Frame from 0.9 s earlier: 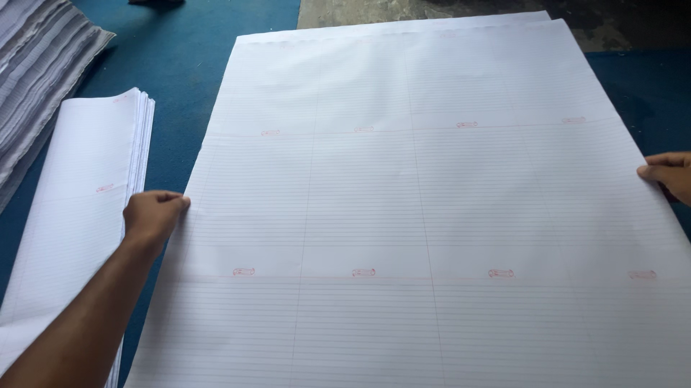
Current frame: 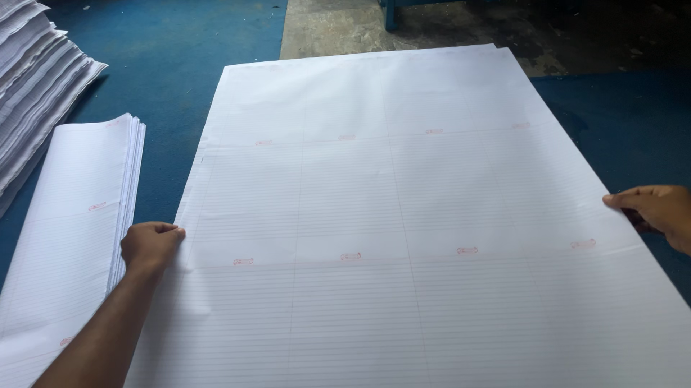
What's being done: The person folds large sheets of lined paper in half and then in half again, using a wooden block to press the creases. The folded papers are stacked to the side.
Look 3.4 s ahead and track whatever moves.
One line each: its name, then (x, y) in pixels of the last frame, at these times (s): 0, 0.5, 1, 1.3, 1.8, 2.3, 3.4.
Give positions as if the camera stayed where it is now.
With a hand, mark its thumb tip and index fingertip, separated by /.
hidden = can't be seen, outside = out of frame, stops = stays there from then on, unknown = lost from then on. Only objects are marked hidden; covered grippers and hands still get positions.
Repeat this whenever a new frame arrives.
large lined paper sheets: (397, 221) (415, 212) (396, 226) (385, 225) (385, 234) (381, 241) (374, 245)
left hand: (180, 233)/(176, 235) (202, 225)/(198, 225) (222, 226)/(222, 226) (222, 224)/(214, 220) (244, 217)/(247, 216) (273, 226)/(265, 225) (264, 209)/(256, 208)
right hand: (608, 200)/(614, 211) (610, 157)/(618, 166) (512, 146)/(524, 146) (435, 172)/(439, 173) (360, 205)/(363, 216) (310, 224)/(315, 234) (343, 214)/(348, 202)

